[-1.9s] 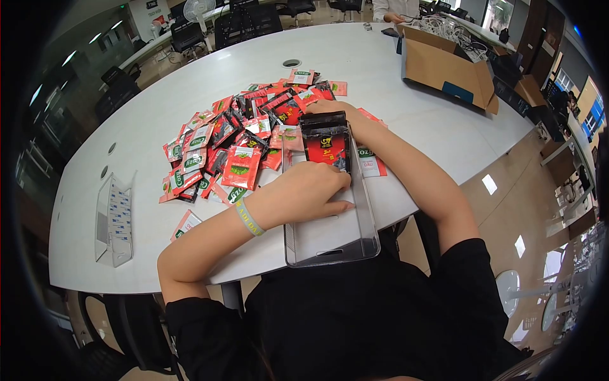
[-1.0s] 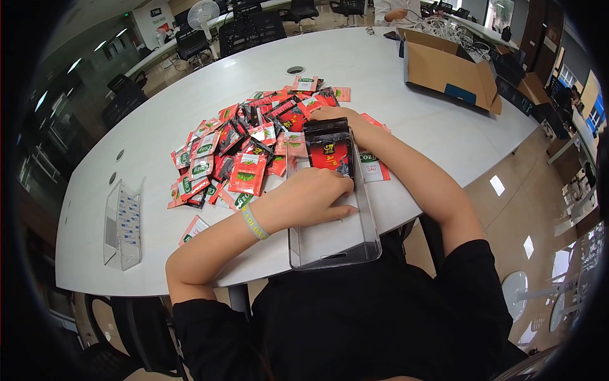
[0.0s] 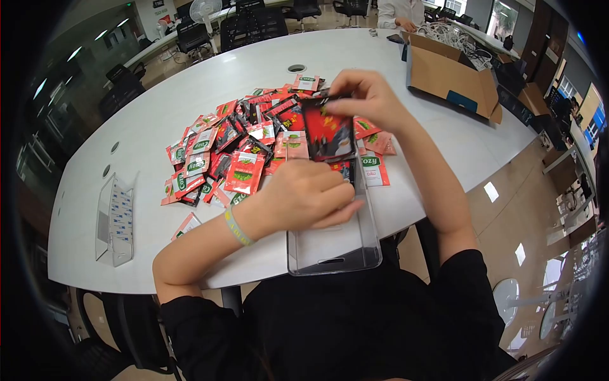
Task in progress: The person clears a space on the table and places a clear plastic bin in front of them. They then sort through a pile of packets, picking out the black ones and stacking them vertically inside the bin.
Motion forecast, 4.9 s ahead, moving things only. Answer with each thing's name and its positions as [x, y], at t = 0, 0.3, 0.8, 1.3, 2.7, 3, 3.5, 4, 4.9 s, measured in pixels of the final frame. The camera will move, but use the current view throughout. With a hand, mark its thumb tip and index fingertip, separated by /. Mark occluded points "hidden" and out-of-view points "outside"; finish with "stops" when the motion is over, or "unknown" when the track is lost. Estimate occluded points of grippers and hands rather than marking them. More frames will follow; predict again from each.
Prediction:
black and red coffee packet: [329, 128] [334, 154] [337, 158] [336, 161] [335, 169] [335, 169] [335, 198] stops
left hand: [354, 199]/[335, 195] [353, 225]/[348, 202] [358, 231]/[349, 206] [359, 233]/[348, 208] [354, 241]/[346, 216] [356, 237]/[346, 216] [312, 116]/[308, 122] [287, 132]/[271, 124] [288, 122]/[278, 123]
right hand: [332, 107]/[334, 99] [337, 139]/[342, 127] [337, 144]/[327, 129] [334, 162]/[311, 129] [326, 150]/[303, 120] [326, 103]/[323, 102] [327, 118]/[323, 105] [331, 113]/[337, 105] [313, 124]/[305, 98]

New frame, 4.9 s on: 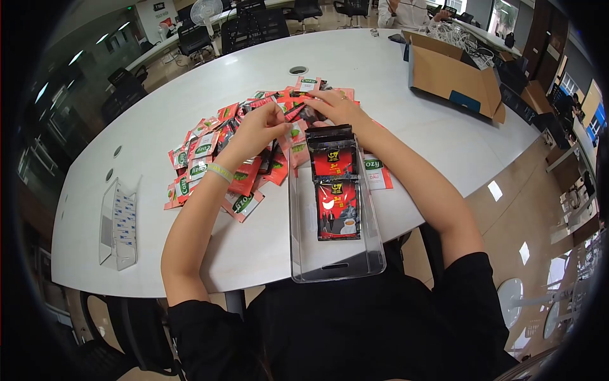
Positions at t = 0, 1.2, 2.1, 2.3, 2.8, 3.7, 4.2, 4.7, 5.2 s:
black and red coffee packet: [339, 208] [338, 185] [339, 180] [332, 176] hidden hidden hidden hidden hidden
black and red coffee packet: hidden [345, 90] [331, 168] [336, 176] [335, 180] [333, 195] stops
black and red coffee packet: hidden hidden [298, 119] [298, 119] [298, 119] [298, 119] [298, 119] [296, 118] [311, 109]
left hand: [290, 125]/[279, 127] [326, 200]/[338, 123] [335, 178]/[327, 119] [329, 167]/[321, 118] [312, 180]/[323, 110] [294, 169]/[302, 108] [282, 140]/[268, 129] [282, 126]/[271, 126] [292, 133]/[297, 125]
right hand: [315, 126]/[306, 101] [349, 82]/[356, 68] [339, 149]/[336, 136] [348, 159]/[341, 148] [352, 163]/[350, 144] [342, 147]/[342, 132] [325, 122]/[318, 106] [315, 133]/[304, 125] [315, 88]/[308, 106]

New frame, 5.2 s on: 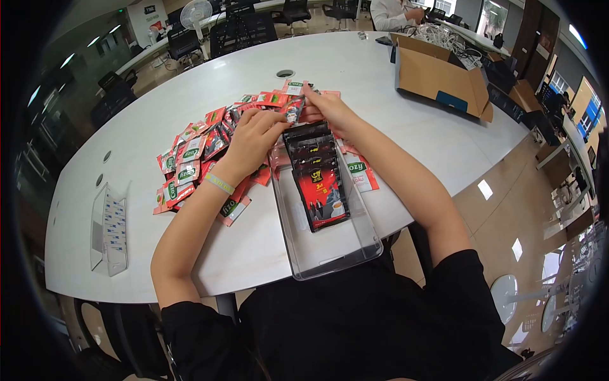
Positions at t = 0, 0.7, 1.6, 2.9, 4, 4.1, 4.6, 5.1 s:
black and red coffee packet: [293, 110] [320, 115] [303, 218] [318, 187] [340, 185] [328, 185] [337, 185] [345, 184]
left hand: [278, 136]/[283, 128] [270, 101]/[290, 110] [298, 122]/[304, 131] [97, 323]/outside [158, 374]/outside [113, 361]/outside unknown
right hand: [301, 90]/[294, 109] [344, 96]/[328, 70] [325, 236]/[307, 215] [328, 210]/[317, 205] stops

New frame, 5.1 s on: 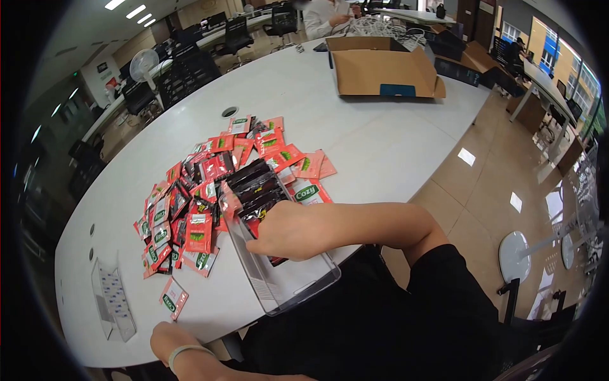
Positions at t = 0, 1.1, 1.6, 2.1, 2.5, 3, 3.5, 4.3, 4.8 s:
clear plastic bin: [274, 242] [274, 242] [274, 242] [274, 242] [274, 242] [274, 242] [274, 242] [274, 242] [285, 232]
black and red coffee packet: [266, 232] hidden [279, 229] [279, 229] [275, 230] [288, 223] [288, 223] [283, 214] [286, 211]
left hand: outside [135, 233]/[245, 198] [120, 364]/[275, 358] outside/[234, 306] outside/[353, 368] outside/[283, 305] outside/[301, 243] unknown

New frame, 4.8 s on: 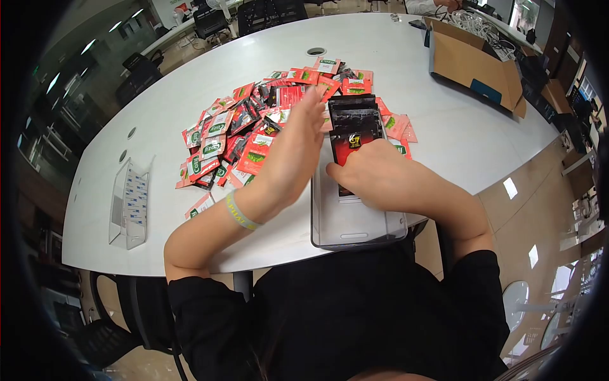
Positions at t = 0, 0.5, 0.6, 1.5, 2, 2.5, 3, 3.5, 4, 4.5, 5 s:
black and red coffee packet: hidden hidden hidden hidden hidden hidden [269, 94] [269, 78] [295, 88] [305, 89] [328, 84]
black and red coffee packet: hidden hidden hidden hidden hidden hidden [351, 81] [353, 82] [361, 84] [366, 51] [333, 79]
left hand: [304, 87]/[322, 96] [325, 95]/[356, 113] [326, 96]/[357, 114] [280, 103]/[271, 105] [292, 105]/[284, 107] [315, 124]/[301, 100] [297, 111]/[274, 88] [263, 86]/[268, 77] [290, 90]/[287, 76] [301, 91]/[298, 91] [325, 77]/[335, 81]
right hand: [360, 181]/[345, 174] [370, 197]/[365, 191] [366, 197]/[364, 189] [351, 82]/[351, 85] [343, 98]/[336, 88] [349, 105]/[348, 98] [354, 101]/[356, 96] [361, 101]/[365, 97] [363, 88]/[361, 77] [371, 62]/[370, 43] [339, 115]/[324, 92]

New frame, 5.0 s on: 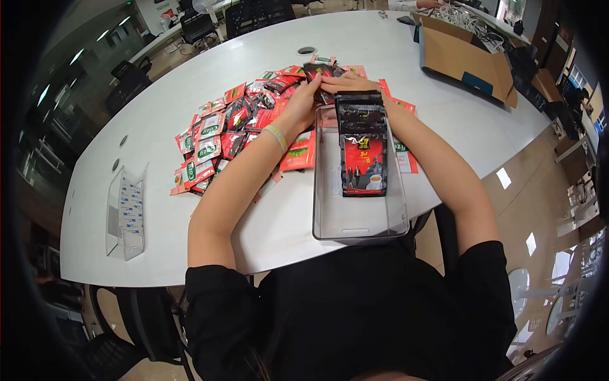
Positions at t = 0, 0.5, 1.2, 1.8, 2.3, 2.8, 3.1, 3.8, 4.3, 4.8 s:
black and red coffee packet: [322, 82] [332, 78] [327, 85] [343, 69] [366, 155] [361, 206] [360, 204] [373, 160] [374, 151] [371, 148]
black and red coffee packet: [326, 77] [332, 73] [329, 82] [344, 66] [368, 153] [362, 201] [362, 199] [373, 156] [375, 147] [372, 145]
left hand: [319, 76]/[328, 79] [325, 72]/[333, 68] [324, 75]/[328, 76] [336, 58]/[339, 61] [340, 100]/[328, 81] [331, 113]/[368, 120] [332, 111]/[372, 120] [339, 83]/[378, 101] [349, 86]/[384, 102] [366, 106]/[379, 112]
right hand: [334, 113]/[319, 90] [336, 87]/[339, 82] [334, 93]/[334, 83] [349, 70]/[345, 41] [381, 157]/[378, 122] [358, 231]/[371, 224] [354, 235]/[367, 231] [376, 203]/[374, 201] [365, 201]/[377, 181] [367, 205]/[386, 187]

